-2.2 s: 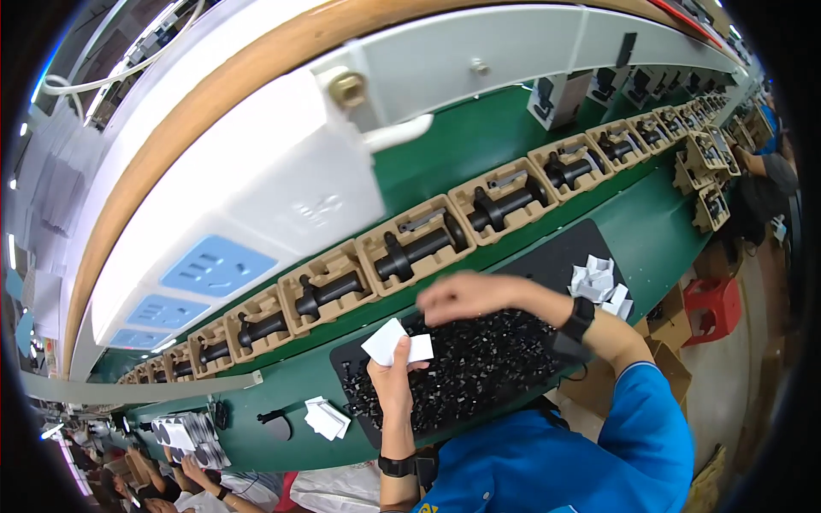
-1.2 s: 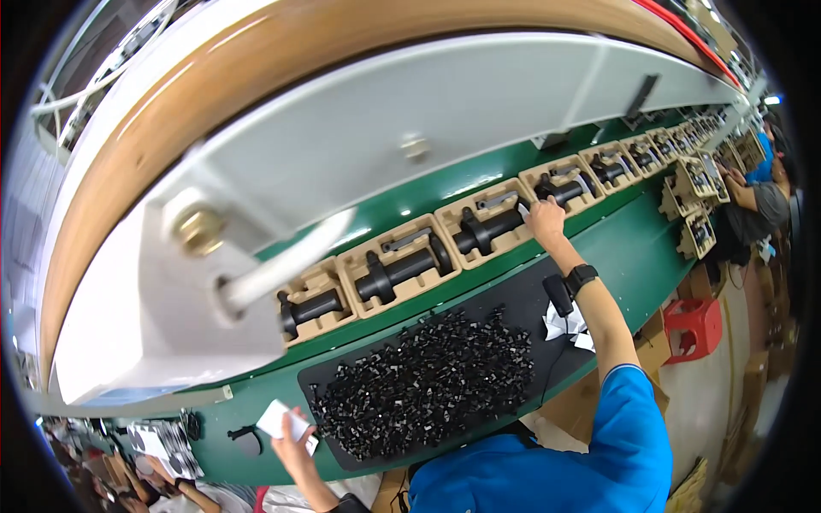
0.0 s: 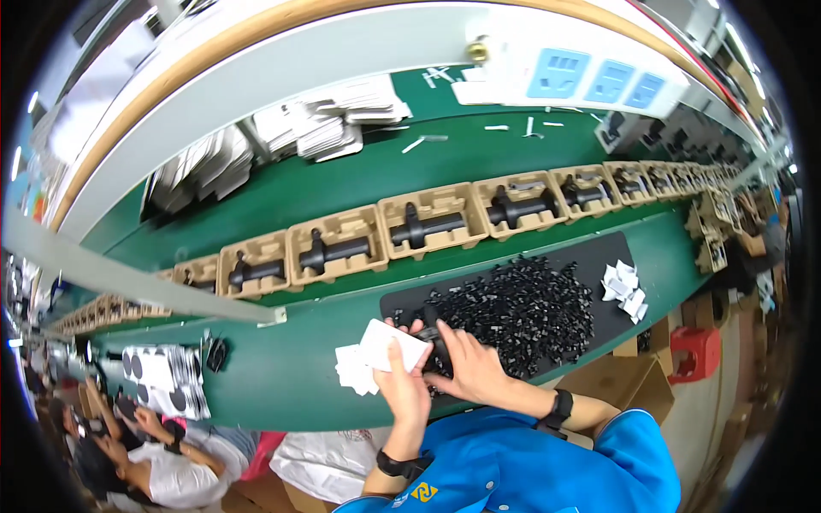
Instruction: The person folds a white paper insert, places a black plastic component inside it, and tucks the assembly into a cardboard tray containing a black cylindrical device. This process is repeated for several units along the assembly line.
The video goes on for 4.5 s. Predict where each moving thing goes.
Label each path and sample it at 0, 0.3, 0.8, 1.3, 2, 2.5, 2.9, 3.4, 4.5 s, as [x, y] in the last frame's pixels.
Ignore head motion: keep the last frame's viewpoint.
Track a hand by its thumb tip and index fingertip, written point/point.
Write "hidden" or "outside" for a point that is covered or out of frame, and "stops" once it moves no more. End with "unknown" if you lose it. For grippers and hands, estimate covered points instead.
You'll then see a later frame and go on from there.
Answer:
stack of white paper sleeves: [389, 345] [424, 342] [357, 372] [351, 358] [461, 372] [515, 405] [523, 392] [504, 394] [488, 390]
black round base with stem: [435, 344] [479, 256] [467, 213] [471, 216] [497, 213] stops
folded white paper sleeve: hidden hidden hidden hidden hidden [527, 399] [533, 384] [510, 387] [490, 382]
left hand: [388, 340]/[382, 323] [434, 342]/[437, 325] [365, 368]/[364, 356] [362, 357]/[362, 343] [471, 377]/[481, 365] [535, 417]/[536, 404] [549, 417]/[547, 394] [525, 416]/[525, 389] [517, 403]/[508, 372]
right hand: [435, 375]/[442, 323] [485, 260]/[495, 233] [472, 212]/[474, 197] [475, 232]/[478, 215] [482, 396]/[481, 357] [552, 405]/[541, 397] [557, 396]/[551, 394] [545, 342]/[539, 342] [519, 322]/[522, 314]

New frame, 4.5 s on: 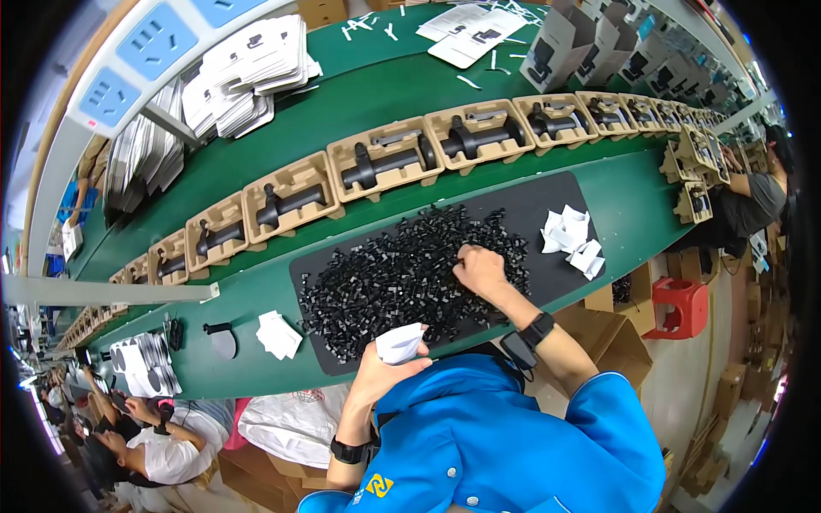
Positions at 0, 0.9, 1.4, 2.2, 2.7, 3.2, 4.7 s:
stack of white paper sleeves: [398, 348] [429, 364] [418, 359] [416, 326] [407, 322] [417, 299] [372, 326]
folded white paper sleeve: [400, 340] [440, 355] [447, 351] [455, 348] [456, 339] [455, 324] hidden
left hand: [428, 364]/[422, 329] [455, 381]/[461, 338] [447, 364]/[431, 322] [428, 338]/[435, 318] [441, 339]/[434, 319] [423, 299]/[421, 296] [390, 331]/[395, 315]
right hand: [460, 268]/[464, 258] [478, 378]/[450, 360] [480, 366]/[469, 347] [493, 348]/[470, 334] [472, 340]/[470, 325] [467, 310]/[476, 303] [395, 357]/[374, 300]

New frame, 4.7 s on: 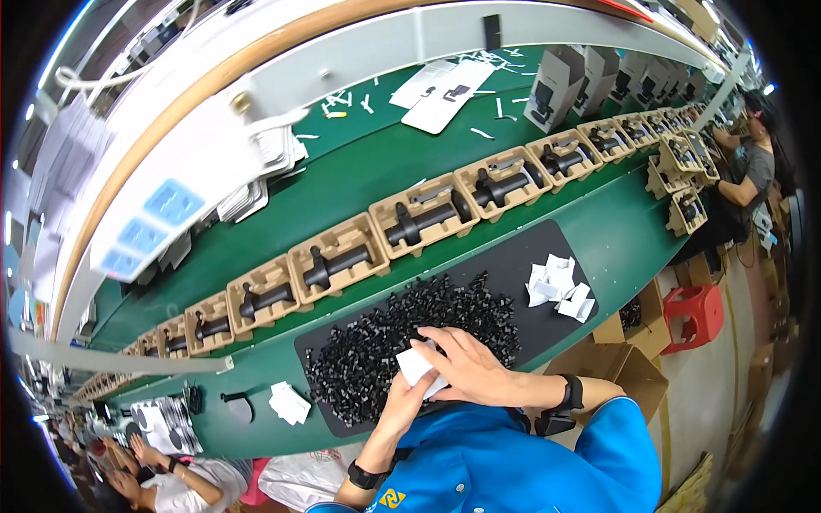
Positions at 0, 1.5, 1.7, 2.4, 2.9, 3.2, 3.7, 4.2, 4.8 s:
stack of white paper sleeves: [417, 366] [357, 423] [348, 420] [358, 435] [331, 436] [324, 434] [326, 415] [326, 411] [291, 392]
folded white paper sleeve: hidden [360, 417] [349, 414] [367, 429] [347, 433] [353, 429] [357, 435] [358, 425] [451, 220]
left hand: [432, 369]/[435, 356] [380, 434]/[376, 409] [376, 431]/[370, 402] [376, 447]/[381, 415] [358, 440]/[341, 410] [353, 443]/[335, 404] [334, 423]/[345, 402] [350, 424]/[350, 401] [292, 388]/[301, 384]
right hand: [439, 390]/[419, 342] [414, 341]/[415, 339] [398, 354]/[397, 355] [399, 447]/[375, 432] [377, 449]/[348, 434] [365, 445]/[362, 430] [383, 431]/[351, 431] [363, 429]/[366, 420] [460, 224]/[468, 226]

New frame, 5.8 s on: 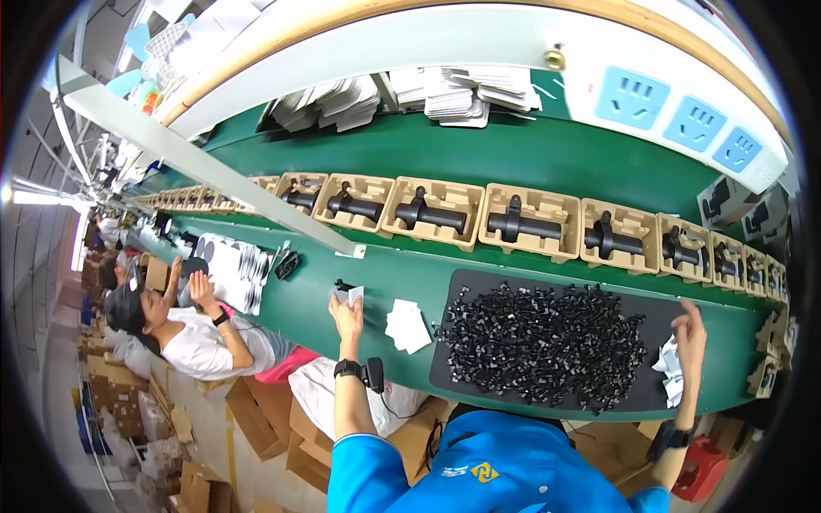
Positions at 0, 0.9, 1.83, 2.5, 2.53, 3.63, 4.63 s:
stack of white paper sleeves: [349, 299] [532, 322] [492, 363] [475, 363] [481, 363] [492, 413] [434, 377]
black round base with stem: [344, 294] [596, 317] [648, 244] [656, 245] [662, 246] [648, 248] [648, 248]
folded white paper sleeve: hidden hidden hidden hidden hidden [501, 410] [439, 371]
left hand: [356, 297]/[343, 299] [538, 319]/[549, 308] [495, 372]/[505, 359] [484, 363]/[486, 360] [486, 363]/[489, 360] [502, 440]/[515, 425] [449, 401]/[460, 371]
right hand: [683, 324]/[684, 301] [578, 347]/[596, 324] [647, 248]/[654, 231] [643, 259]/[651, 250] [631, 263]/[642, 248] [515, 430]/[507, 416] [496, 348]/[507, 343]

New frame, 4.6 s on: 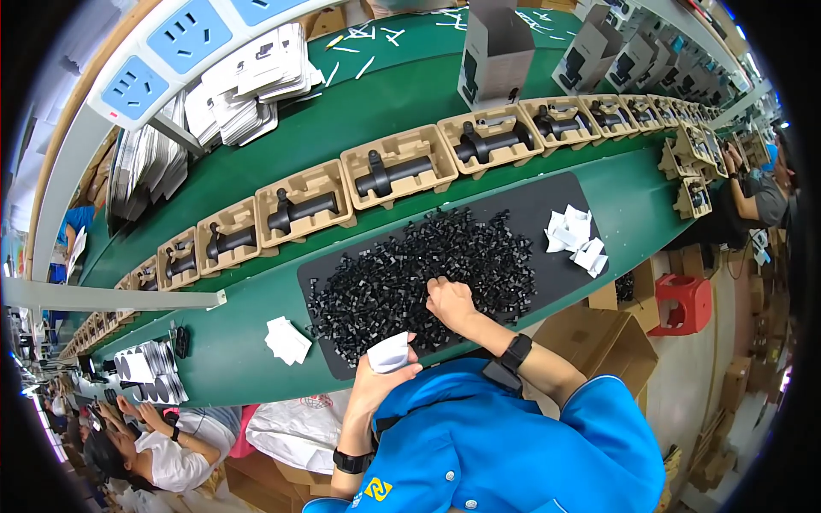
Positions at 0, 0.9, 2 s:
stack of white paper sleeves: [389, 355] [390, 367] [354, 365]
left hand: [417, 368]/[409, 336] [419, 385]/[417, 347] [392, 370]/[372, 321]
right hand: [429, 297]/[436, 287] [422, 376]/[412, 363] [400, 371]/[390, 350]

